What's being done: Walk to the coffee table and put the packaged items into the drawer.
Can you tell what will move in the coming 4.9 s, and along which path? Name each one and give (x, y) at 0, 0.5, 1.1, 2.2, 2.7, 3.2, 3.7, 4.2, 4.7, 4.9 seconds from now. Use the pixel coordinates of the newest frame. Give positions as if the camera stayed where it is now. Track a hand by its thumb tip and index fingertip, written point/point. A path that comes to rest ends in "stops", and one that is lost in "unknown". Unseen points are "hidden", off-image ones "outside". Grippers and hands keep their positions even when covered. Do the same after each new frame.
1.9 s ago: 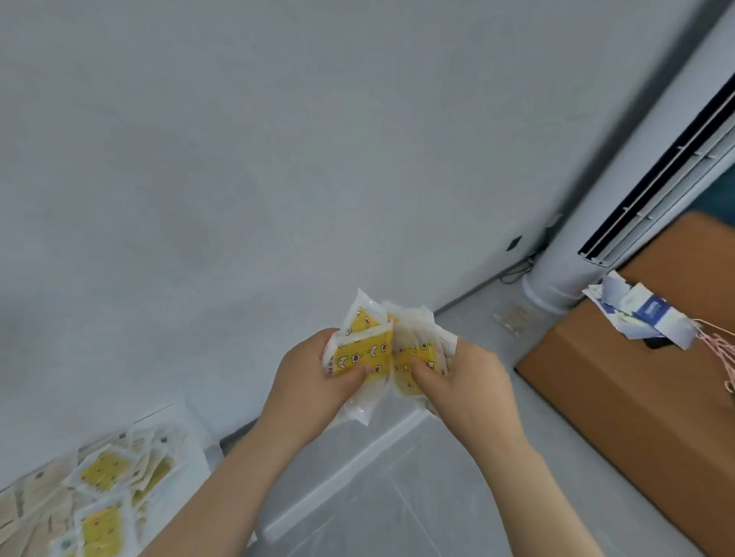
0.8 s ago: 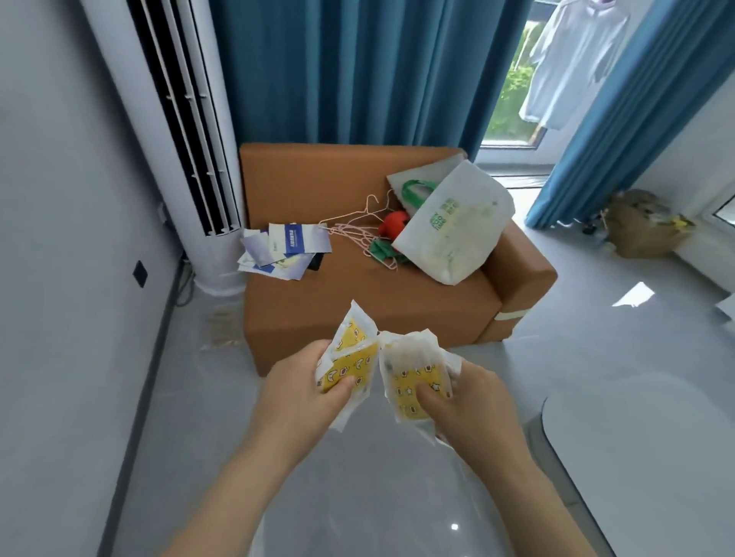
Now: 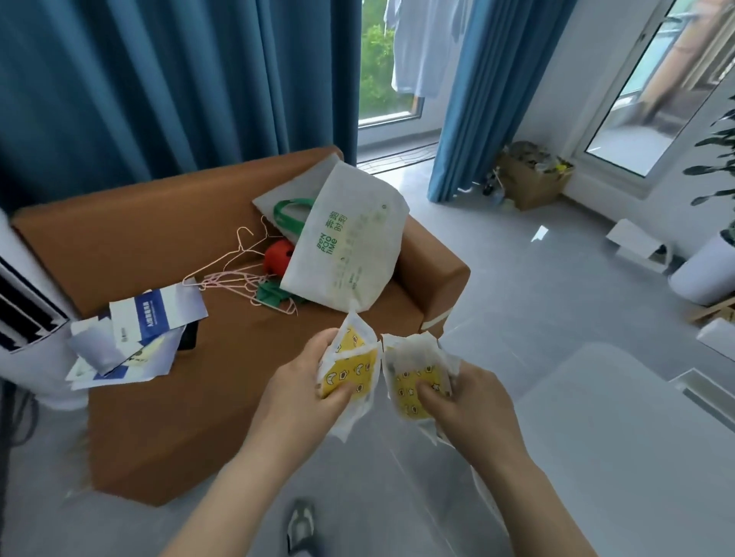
bunch of yellow patterned packets: (350, 372) (394, 249) (490, 219) (622, 188) (694, 201) (732, 198) outside outside outside outside
thick bunch of yellow packets: (418, 378) (436, 262) (526, 246) (644, 216) (719, 222) outside outside outside outside outside
left hand: (355, 380)/(347, 326) (393, 258)/(399, 227) (488, 222)/(497, 201) (618, 187)/(629, 182) (689, 199)/(702, 198) (726, 196)/outside outside outside outside outside
right hand: (421, 382)/(426, 383) (440, 269)/(448, 273) (530, 247)/(534, 255) (647, 220)/(655, 218) (723, 229)/outside outside outside outside outside outside

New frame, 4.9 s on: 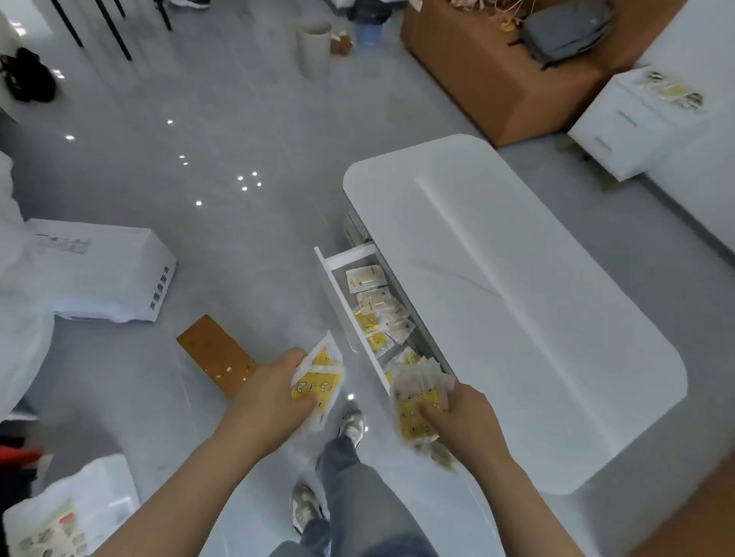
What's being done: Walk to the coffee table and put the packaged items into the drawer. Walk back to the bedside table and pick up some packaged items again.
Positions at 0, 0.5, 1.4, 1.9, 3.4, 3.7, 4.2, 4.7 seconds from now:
bunch of yellow patterned packets: (318, 380) (357, 288) (383, 287) (383, 293) (382, 310) (379, 301) (385, 274) (396, 219)
thick bunch of yellow packets: (420, 403) (437, 334) (425, 339) (406, 342) stops
left hand: (315, 389)/(315, 366) (355, 286)/(354, 269) (381, 283)/(381, 277) (379, 294)/(382, 286) (383, 304)/(378, 302) (378, 297)/(378, 291) (399, 274)/(402, 266) (494, 216)/(515, 202)
right hand: (426, 405)/(435, 409) (443, 332)/(451, 338) (430, 339)/(434, 344) (411, 341)/(413, 343) (405, 349)/(413, 348) (402, 343)/(410, 342) (419, 305)/(427, 300) (518, 255)/(546, 250)

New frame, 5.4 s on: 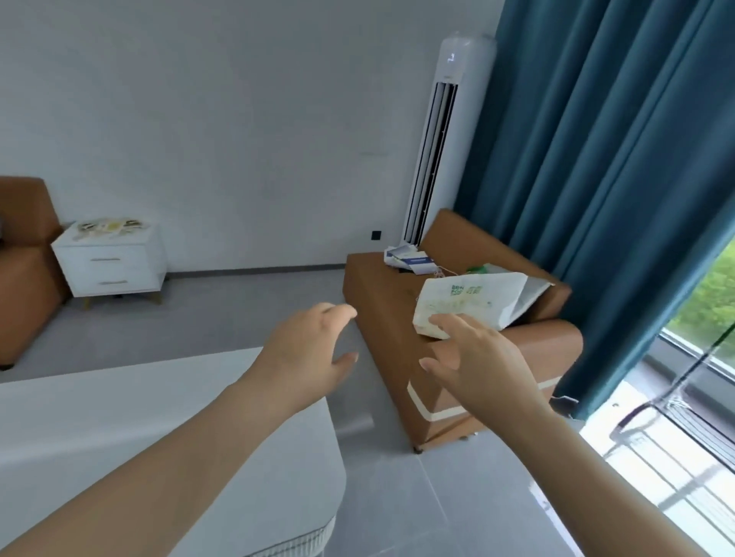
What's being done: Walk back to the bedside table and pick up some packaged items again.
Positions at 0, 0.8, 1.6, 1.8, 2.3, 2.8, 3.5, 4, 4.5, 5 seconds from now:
left hand: (360, 339)/(362, 300) (461, 228)/(461, 204) (416, 181)/(410, 166) (387, 168)/(381, 153) (343, 152)/(337, 142) (303, 156)/(294, 148) (224, 158)/(215, 152) (178, 157)/(168, 153) (126, 158)/(119, 155) (102, 162)/(97, 161)
right hand: (420, 354)/(428, 313) (495, 230)/(498, 210) (434, 174)/(432, 159) (404, 161)/(401, 147) (354, 149)/(351, 137) (311, 151)/(305, 142) (236, 156)/(230, 151) (191, 156)/(186, 153) (149, 160)/(147, 158) (128, 165)/(128, 164)

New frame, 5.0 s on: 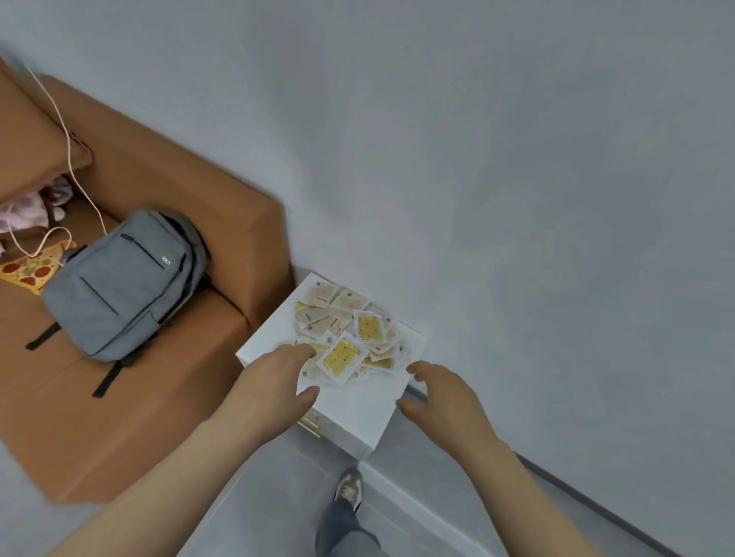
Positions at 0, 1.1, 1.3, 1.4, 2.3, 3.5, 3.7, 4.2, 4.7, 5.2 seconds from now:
bunch of clear packets with yellow front: (341, 357) (341, 357) (341, 357) (341, 357) (324, 371) (314, 348) (314, 339) (287, 312) (203, 341) (201, 354)
bunch of clear packets with beige backs: (283, 350) (283, 350) (283, 350) (283, 350) (283, 350) (283, 350) (283, 350) (283, 350) (283, 350) (254, 361)
left hand: (319, 379)/(318, 342) (328, 357)/(335, 336) (332, 367)/(333, 342) (336, 368)/(339, 338) (327, 386)/(324, 350) (303, 362)/(311, 333) (311, 350)/(312, 323) (292, 321)/(281, 299) (211, 349)/(195, 328) (205, 363)/(190, 340)
right hand: (399, 395)/(406, 360) (373, 348)/(381, 335) (368, 353)/(376, 341) (367, 357)/(375, 344) (362, 360)/(371, 348) (346, 361)/(354, 349) (340, 359)/(348, 347) (329, 354)/(337, 341) (260, 360)/(265, 349) (269, 369)/(263, 346)

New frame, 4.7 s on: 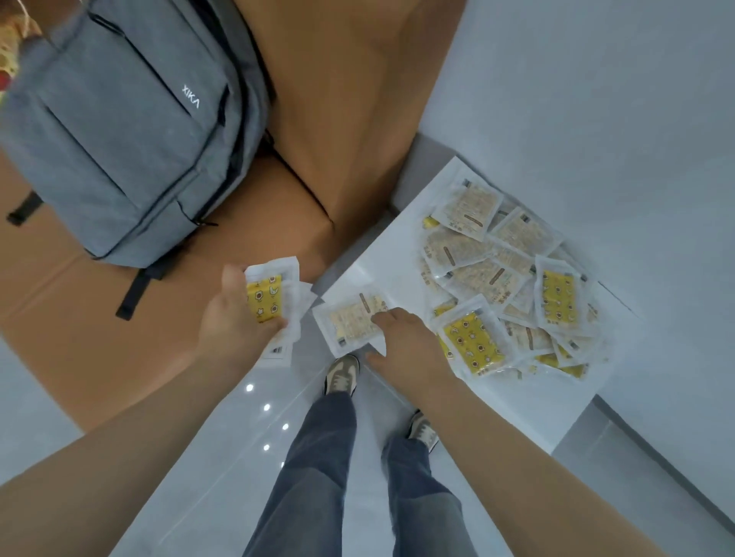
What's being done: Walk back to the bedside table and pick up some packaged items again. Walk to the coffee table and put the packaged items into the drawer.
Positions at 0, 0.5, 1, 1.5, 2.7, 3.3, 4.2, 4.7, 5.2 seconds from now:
bunch of clear packets with yellow front: (270, 301) (263, 310) (329, 305) (383, 315) (397, 306) (461, 289) (591, 293) hidden hidden
bunch of clear packets with beige backs: (353, 319) (347, 318) (433, 318) (460, 336) (465, 334) (553, 294) (731, 362) hidden hidden
left hand: (286, 319)/(255, 277) (274, 331)/(247, 286) (334, 328)/(311, 277) (384, 337)/(369, 282) (396, 329)/(383, 276) (453, 304)/(447, 256) (539, 308)/(547, 306) outside unknown
right hand: (369, 348)/(374, 318) (372, 338)/(362, 295) (434, 330)/(446, 326) (466, 357)/(483, 342) (473, 351)/(471, 338) (531, 309)/(550, 309) (693, 401)/(703, 397) unknown

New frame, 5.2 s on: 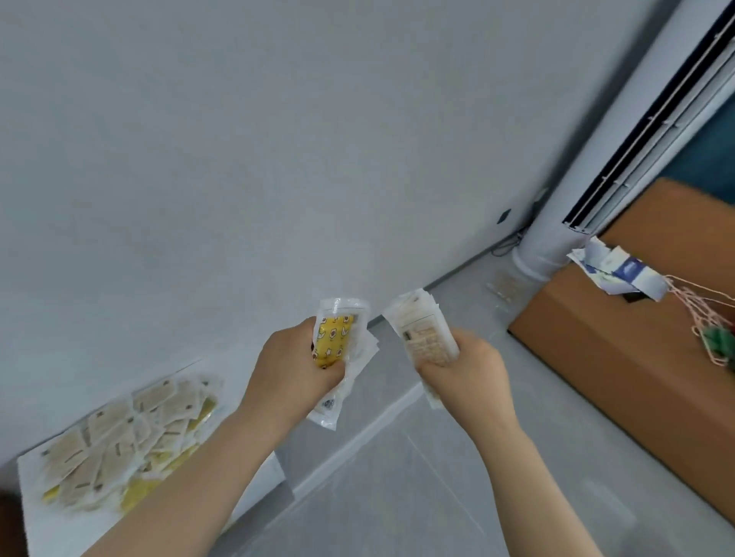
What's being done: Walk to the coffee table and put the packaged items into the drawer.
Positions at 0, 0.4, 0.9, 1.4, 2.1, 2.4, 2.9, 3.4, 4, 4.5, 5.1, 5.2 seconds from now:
bunch of clear packets with yellow front: (336, 347) (563, 364) (707, 318) outside outside outside outside outside outside hidden hidden hidden
bunch of clear packets with beige backs: (423, 336) (664, 381) outside outside outside outside outside outside outside hidden hidden hidden
left hand: (338, 361)/(326, 361) (559, 380)/(560, 372) (704, 331)/(712, 327) outside outside outside outside outside outside unknown
right hand: (427, 360)/(439, 367) (666, 410)/(690, 423) outside outside outside outside outside outside outside unknown

